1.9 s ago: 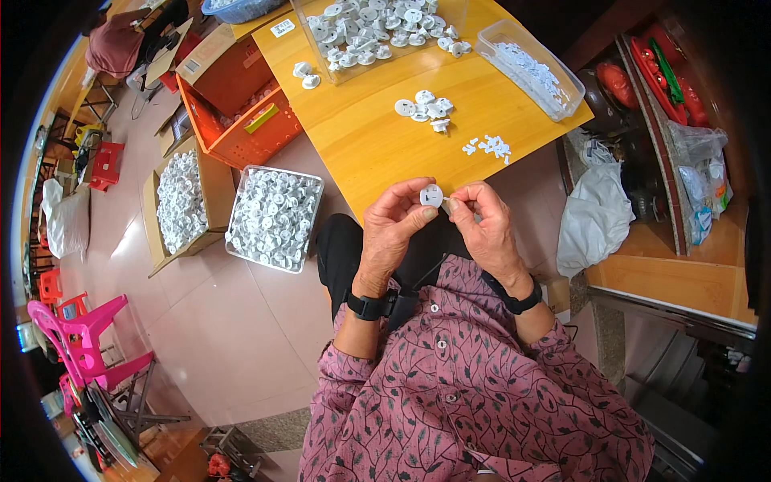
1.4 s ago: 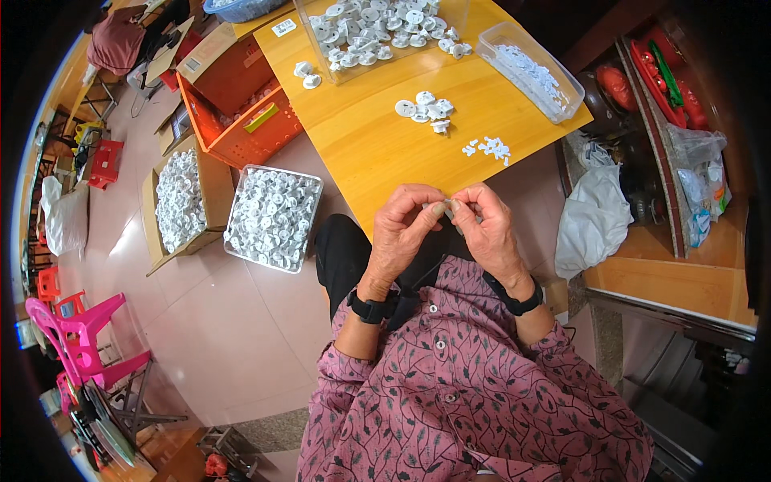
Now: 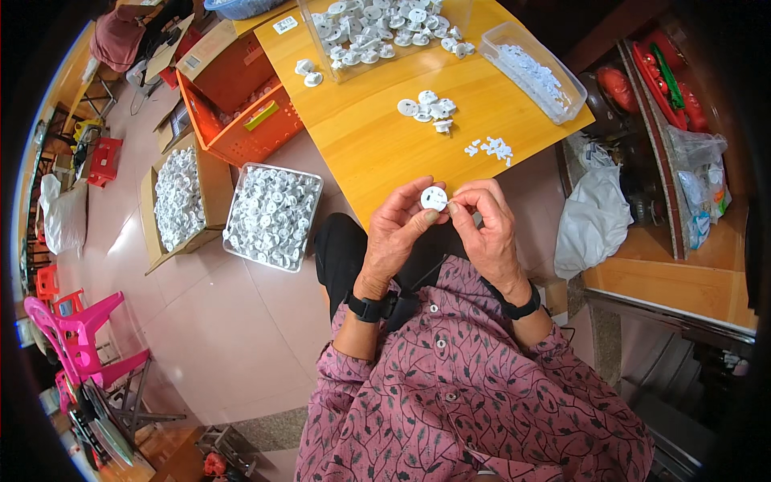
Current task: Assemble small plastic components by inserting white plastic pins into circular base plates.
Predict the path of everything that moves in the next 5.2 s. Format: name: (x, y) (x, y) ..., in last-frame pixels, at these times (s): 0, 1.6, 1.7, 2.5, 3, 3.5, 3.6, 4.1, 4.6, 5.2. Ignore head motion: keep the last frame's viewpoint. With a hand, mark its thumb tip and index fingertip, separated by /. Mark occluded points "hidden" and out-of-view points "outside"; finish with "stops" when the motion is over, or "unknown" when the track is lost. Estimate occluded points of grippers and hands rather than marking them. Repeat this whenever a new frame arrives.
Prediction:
white round plastic base plate: (434, 199) (434, 208) (434, 208) (432, 209) (406, 219) hidden hidden hidden hidden hidden
left hand: (434, 211)/(430, 179) (438, 226)/(436, 193) (438, 226)/(435, 193) (434, 226)/(432, 194) (414, 233)/(408, 202) (296, 215)/(298, 211) (283, 216)/(286, 216) (265, 223)/(274, 225) (308, 202)/(306, 190) (403, 194)/(399, 181)
right hand: (455, 206)/(460, 203) (451, 215)/(456, 209) (451, 215)/(456, 209) (445, 213)/(451, 210) (419, 218)/(424, 214) (401, 220)/(407, 217) (397, 221)/(402, 218) (405, 211)/(410, 209) (438, 185)/(441, 181) (447, 146)/(450, 143)

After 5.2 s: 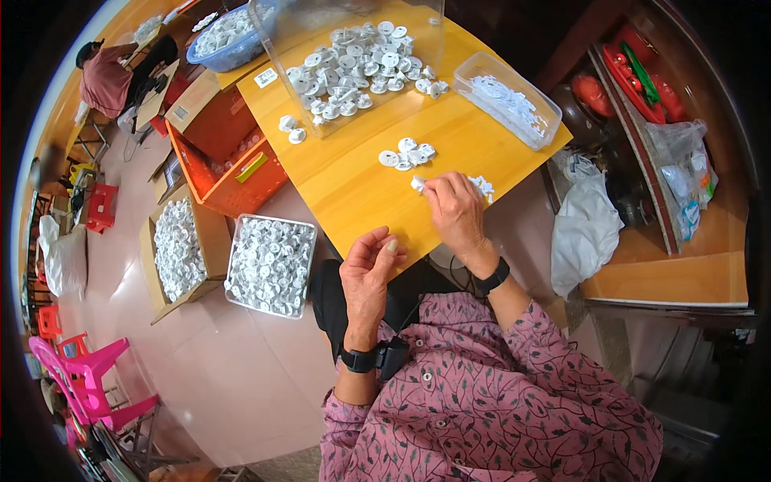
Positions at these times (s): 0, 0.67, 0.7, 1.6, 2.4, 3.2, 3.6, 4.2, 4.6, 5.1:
white round plastic base plate: (419, 184) (397, 237) (397, 236) (395, 235) (396, 238) (394, 239) (408, 246) stops
left hand: (393, 244)/(388, 230) (404, 240)/(396, 223) (403, 240)/(395, 222) (403, 241)/(395, 223) (401, 241)/(395, 223) (396, 244)/(390, 224) (405, 256)/(404, 226) (409, 259)/(405, 229) stops
right hand: (430, 191)/(432, 188) (468, 214)/(463, 205) (471, 212)/(464, 202) (460, 220)/(458, 210) (438, 246)/(441, 224) (443, 254)/(438, 243) (439, 242)/(441, 236) (431, 244)/(432, 238) (423, 247)/(422, 243) (422, 247)/(419, 243)

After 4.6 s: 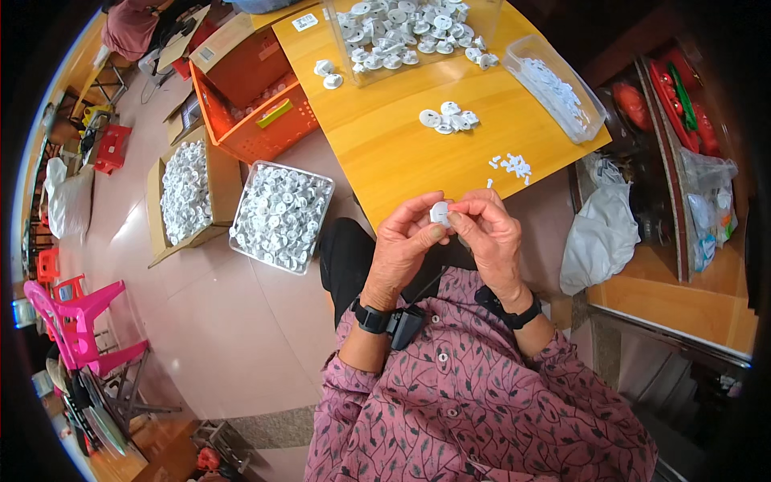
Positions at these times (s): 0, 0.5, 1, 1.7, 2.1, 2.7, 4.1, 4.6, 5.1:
left hand: (439, 228)/(438, 195) (440, 228)/(440, 197) (445, 231)/(443, 197) (446, 236)/(445, 204) (446, 233)/(444, 200) (446, 236)/(446, 204) (276, 225)/(278, 226) (304, 226)/(303, 224) (420, 202)/(418, 190)
right hand: (454, 216)/(453, 211) (453, 216)/(450, 211) (456, 219)/(458, 212) (456, 222)/(459, 215) (458, 220)/(462, 215) (456, 223)/(462, 217) (451, 237)/(456, 236) (475, 221)/(478, 217) (493, 189)/(495, 181)

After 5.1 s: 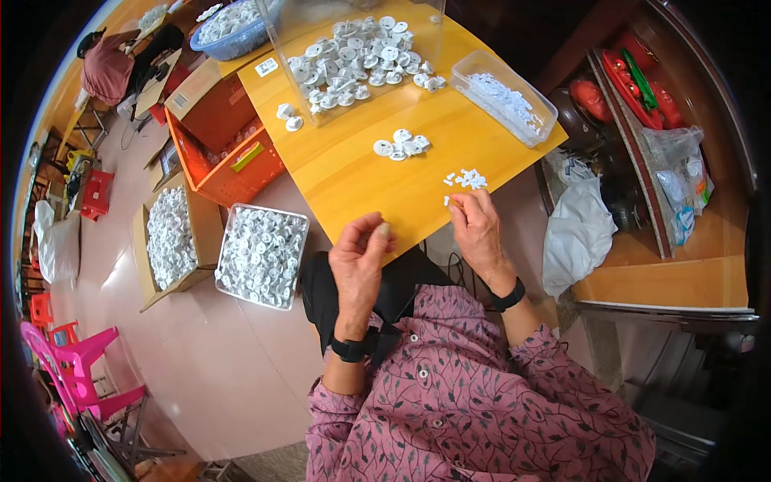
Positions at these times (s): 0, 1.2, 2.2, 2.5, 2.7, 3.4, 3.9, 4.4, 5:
white round plastic base plate: (382, 147) (394, 196) (419, 254) (417, 261) (419, 262) (410, 259) (405, 260) (401, 261) (393, 259)
small white plastic pin: (447, 200) (451, 210) (450, 250) (440, 258) (434, 258) (425, 252) hidden hidden hidden
left hand: (384, 228)/(381, 217) (394, 192)/(389, 192) (405, 246)/(413, 227) (408, 249)/(416, 235) (408, 251)/(418, 235) (416, 269)/(410, 235) (413, 266)/(408, 238) (412, 269)/(406, 242) (403, 265)/(398, 238)
right hand: (454, 207)/(455, 199) (461, 223)/(455, 213) (454, 250)/(447, 239) (446, 257)/(448, 240) (441, 259)/(444, 241) (431, 256)/(433, 241) (424, 254)/(423, 243) (422, 255)/(413, 241) (415, 257)/(418, 252)

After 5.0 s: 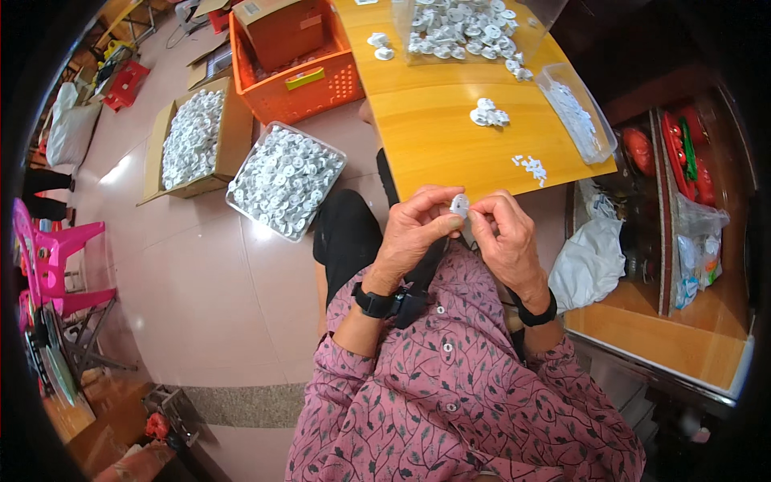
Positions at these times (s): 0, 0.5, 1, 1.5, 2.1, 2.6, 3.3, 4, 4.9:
white round plastic base plate: (459, 206) (451, 207) (443, 209) hidden hidden hidden hidden hidden hidden
white round plastic base plate: (494, 117) (494, 117) (494, 117) (494, 117) (491, 117) (475, 153) (462, 169) (446, 188) (459, 185)
white round plastic base plate: (502, 117) (502, 117) (502, 117) (502, 117) (492, 131) (482, 144) (470, 145) stops
small white plastic pin: hidden hidden hidden hidden hidden hidden hidden (497, 173) (488, 193)
left hand: (457, 219)/(459, 192) (448, 222)/(451, 192) (441, 223)/(443, 197) (294, 182)/(295, 183) (357, 169)/(357, 165) (450, 175)/(446, 159) (459, 170)/(461, 153) (449, 187)/(451, 177) (452, 195)/(452, 170)
right hand: (473, 215)/(478, 210) (464, 216)/(468, 210) (455, 211)/(460, 209) (453, 222)/(459, 218) (501, 141)/(495, 123) (489, 167)/(483, 160) (519, 180)/(519, 169) (512, 197)/(505, 178) (496, 202)/(504, 197)

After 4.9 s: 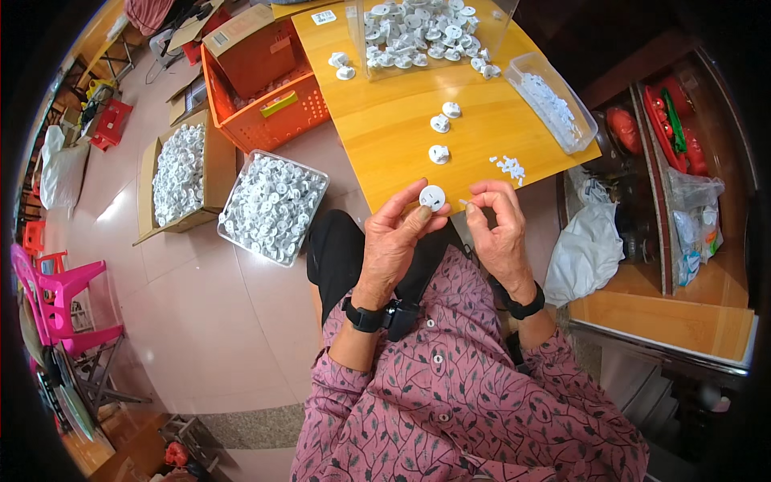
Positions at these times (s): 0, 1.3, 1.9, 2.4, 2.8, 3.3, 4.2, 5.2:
white round plastic base plate: (431, 198) (439, 214) (438, 216) (438, 218) (436, 221) (376, 212) hidden hidden
white round plastic base plate: (438, 154) (438, 154) (438, 154) (438, 154) (438, 154) (438, 154) (438, 154) (444, 189)
left hand: (426, 208)/(425, 182) (441, 231)/(441, 204) (441, 232)/(436, 203) (443, 233)/(439, 204) (448, 233)/(444, 206) (383, 221)/(379, 199) (291, 225)/(286, 225) (437, 200)/(444, 172)
right hand: (473, 209)/(480, 203) (460, 215)/(465, 210) (455, 217)/(462, 212) (454, 216)/(460, 212) (457, 213)/(460, 210) (435, 217)/(438, 213) (468, 225)/(470, 220) (453, 190)/(449, 182)

